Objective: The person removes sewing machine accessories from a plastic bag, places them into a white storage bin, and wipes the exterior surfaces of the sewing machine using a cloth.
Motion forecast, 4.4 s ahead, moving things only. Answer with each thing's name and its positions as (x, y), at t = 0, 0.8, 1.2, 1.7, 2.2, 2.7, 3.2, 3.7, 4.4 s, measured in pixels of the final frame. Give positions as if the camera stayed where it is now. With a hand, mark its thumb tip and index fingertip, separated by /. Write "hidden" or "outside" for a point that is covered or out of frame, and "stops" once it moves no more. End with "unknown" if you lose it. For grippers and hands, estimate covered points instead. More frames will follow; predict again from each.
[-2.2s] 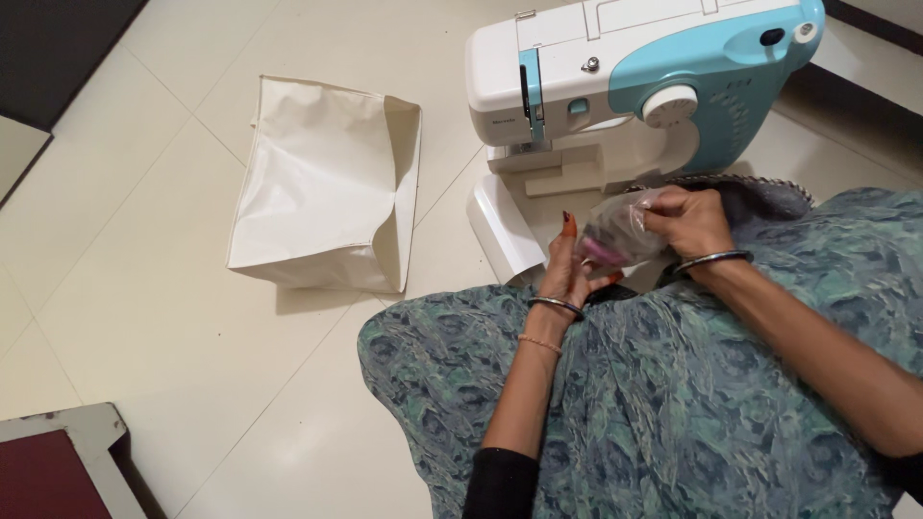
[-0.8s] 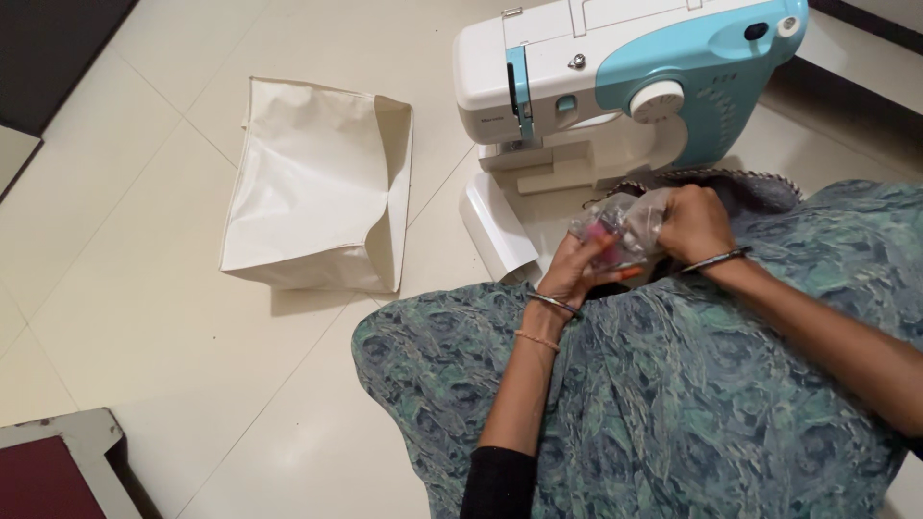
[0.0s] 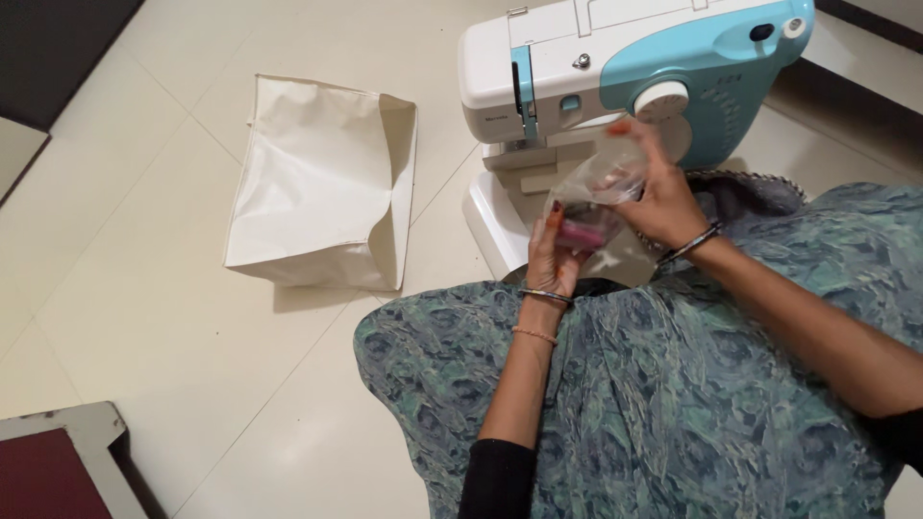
clear plastic bag of sewing accessories: (594, 199) (561, 220) (581, 211) (580, 220) (575, 228) (576, 231) (577, 239) (568, 236) (576, 214)
left hand: (555, 215)/(561, 204) (538, 204)/(541, 195) (556, 211)/(554, 194) (546, 213)/(550, 199) (553, 218)/(553, 212) (563, 236)/(558, 207) (561, 218)/(559, 222) (541, 222)/(548, 214) (572, 224)/(567, 209)
right hand: (605, 199)/(619, 138) (585, 225)/(605, 175) (594, 201)/(586, 182) (618, 216)/(587, 214) (589, 224)/(566, 202) (606, 211)/(585, 219) (579, 219)/(565, 212) (573, 226)/(563, 214) (579, 228)/(585, 214)

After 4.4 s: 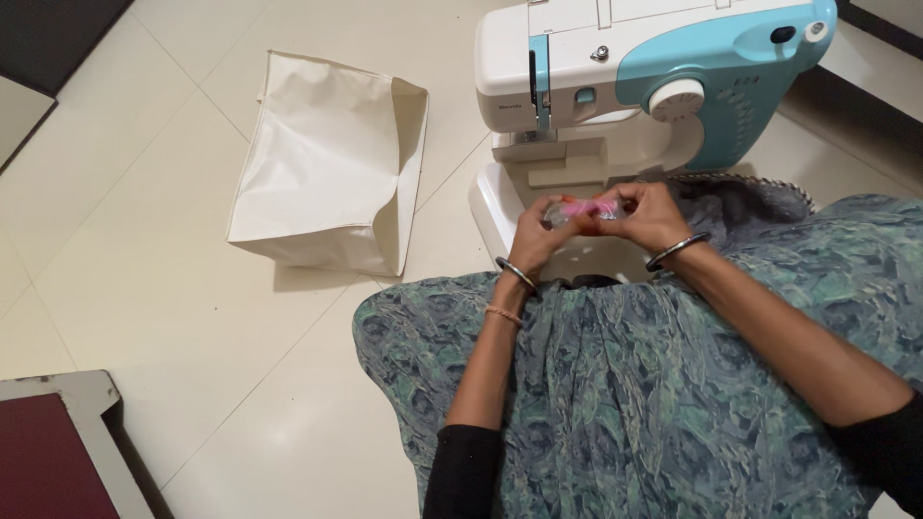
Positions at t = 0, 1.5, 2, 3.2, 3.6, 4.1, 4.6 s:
clear plastic bag of sewing accessories: (586, 211) (599, 193) (566, 228) (559, 236) (550, 224) (542, 220) (552, 229)
white plastic accessory storage bin: (495, 212) (511, 213) (521, 222) stops
left hand: (581, 220)/(577, 205) (482, 205)/(515, 200) (516, 212)/(542, 210) (518, 215)/(547, 211) (509, 212)/(543, 205) (502, 217)/(547, 212) (506, 217)/(540, 208)
right hand: (588, 225)/(594, 212) (587, 217)/(595, 187) (568, 253)/(554, 214) (557, 219)/(556, 210) (567, 269)/(552, 204) (562, 257)/(548, 230) (562, 277)/(550, 176)

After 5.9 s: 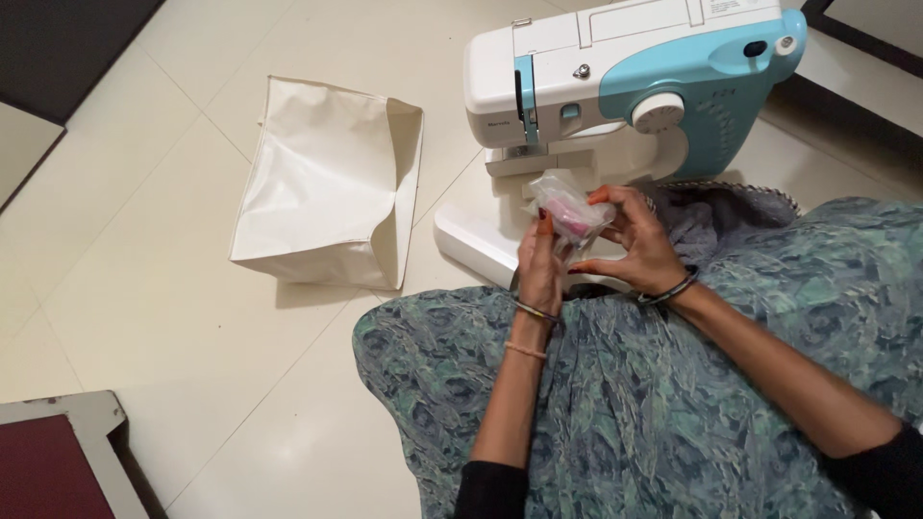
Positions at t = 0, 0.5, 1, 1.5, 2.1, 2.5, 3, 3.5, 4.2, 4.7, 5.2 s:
clear plastic bag of sewing accessories: (568, 208) (552, 211) (554, 207) (552, 209) (561, 227) (562, 221) (564, 225) (571, 238) (571, 215) (559, 231) (538, 217)
left hand: (541, 217)/(548, 202) (549, 231)/(534, 211) (554, 233)/(532, 211) (551, 226)/(528, 207) (547, 215)/(546, 206) (534, 212)/(533, 197) (548, 218)/(547, 203) (542, 221)/(541, 205) (557, 237)/(566, 211) (541, 227)/(532, 208) (520, 225)/(512, 210)
right hand: (576, 267)/(588, 200) (582, 215)/(591, 185) (592, 205)/(603, 182) (602, 193)/(610, 188) (605, 226)/(615, 228) (588, 231)/(600, 229) (582, 223)/(586, 219) (594, 228)/(591, 218) (570, 199)/(580, 194) (580, 235)/(566, 231) (556, 228)/(554, 185)

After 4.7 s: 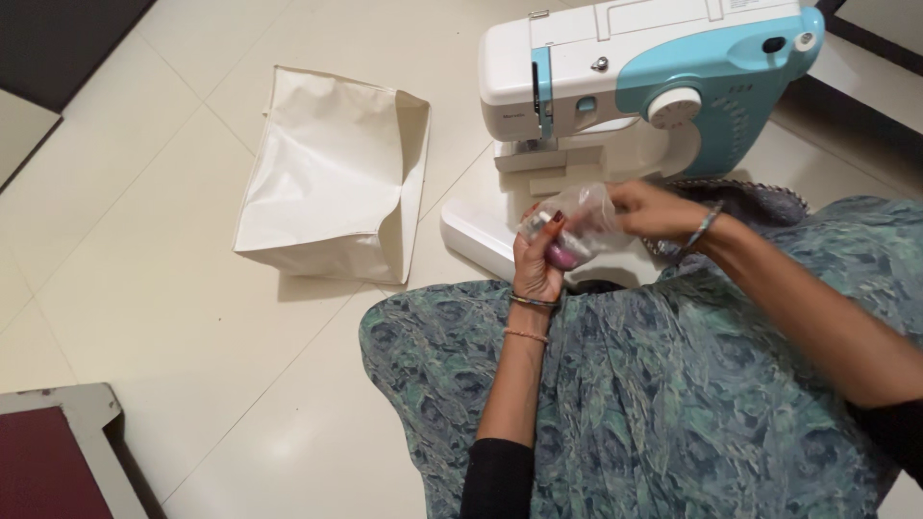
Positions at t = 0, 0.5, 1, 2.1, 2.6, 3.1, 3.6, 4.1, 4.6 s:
clear plastic bag of sewing accessories: (573, 226) (551, 212) (538, 221) (556, 216) (575, 231) (563, 241) (534, 220) (523, 217) hidden
white plastic accessory storage bin: (482, 241) (482, 241) (482, 241) (482, 241) (495, 239) (498, 233) (513, 229) (507, 229) (497, 238)
left hand: (555, 222)/(545, 202) (532, 220)/(523, 205) (534, 220)/(532, 211) (515, 206)/(538, 199) (510, 255)/(539, 216) (539, 270)/(532, 205) (545, 255)/(508, 197) (545, 241)/(505, 192) (543, 251)/(509, 194)
right hand: (594, 230)/(579, 226) (570, 223)/(568, 179) (569, 239)/(557, 182) (568, 223)/(564, 199) (585, 241)/(582, 220) (563, 257)/(554, 239) (551, 253)/(558, 171) (516, 273)/(521, 233) (553, 247)/(545, 217)

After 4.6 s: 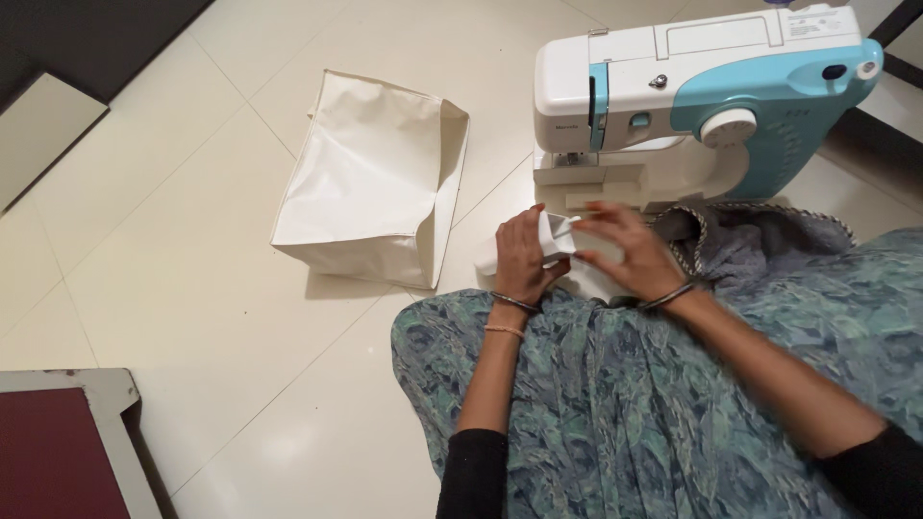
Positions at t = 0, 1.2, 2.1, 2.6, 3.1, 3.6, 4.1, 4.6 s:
white plastic accessory storage bin: (534, 245) (569, 243) (563, 194) (534, 202) (551, 187) (569, 174) (575, 171) (575, 159)
left hand: (570, 264)/(541, 204) (533, 221)/(503, 205) (539, 204)/(526, 196) (485, 198)/(503, 211) (512, 201)/(489, 191) (533, 191)/(502, 176) (548, 213)/(500, 172) (558, 208)/(515, 167)
right hand: (581, 260)/(575, 229) (594, 274)/(595, 229) (632, 247)/(632, 217) (595, 225)/(592, 218) (588, 240)/(599, 206) (588, 251)/(616, 200) (588, 247)/(626, 201) (604, 241)/(630, 201)

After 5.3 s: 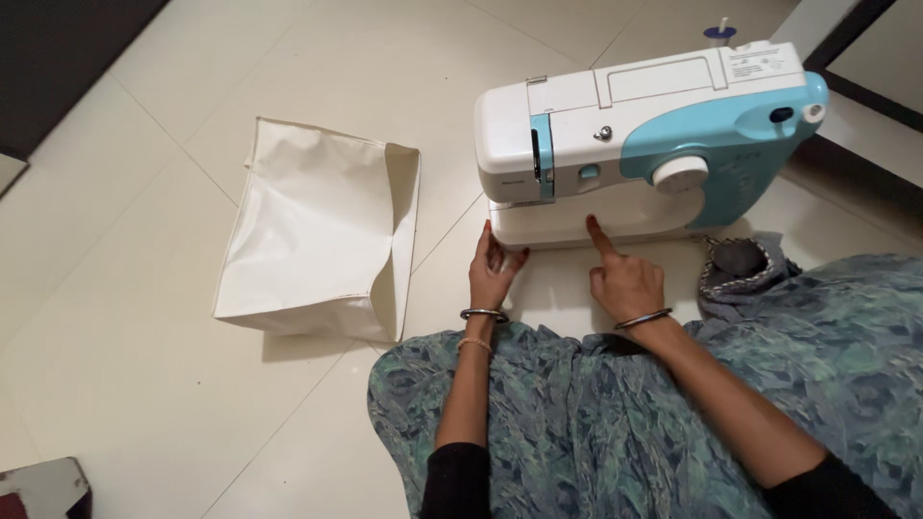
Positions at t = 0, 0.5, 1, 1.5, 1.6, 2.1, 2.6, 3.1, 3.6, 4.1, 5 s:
gray cloth with striped trim: (744, 270) (744, 270) (707, 266) (628, 251) (637, 258) (637, 258) (637, 258) (637, 258) (637, 258) (637, 258) (675, 268)
round white sewing machine dial: (679, 173) (679, 173) (679, 173) (679, 173) (689, 170) (692, 172) (688, 170) (690, 168) (689, 165) (690, 169) (701, 173)
left hand: (523, 254)/(488, 219) (501, 254)/(486, 237) (547, 287)/(558, 252) (548, 291)/(552, 241) (552, 292)/(554, 242) (552, 292)/(554, 243) (552, 292)/(553, 241) (550, 292)/(550, 241) (549, 292)/(548, 242) (548, 293)/(546, 242) (645, 301)/(663, 235)
right hand: (602, 270)/(595, 216) (740, 255)/(803, 200) (733, 223)/(732, 222) (643, 211)/(652, 216) (667, 194)/(686, 210) (665, 182)/(713, 185) (650, 198)/(721, 190) (654, 187)/(719, 187) (673, 164)/(695, 187) (652, 182)/(721, 189) (670, 187)/(707, 188)

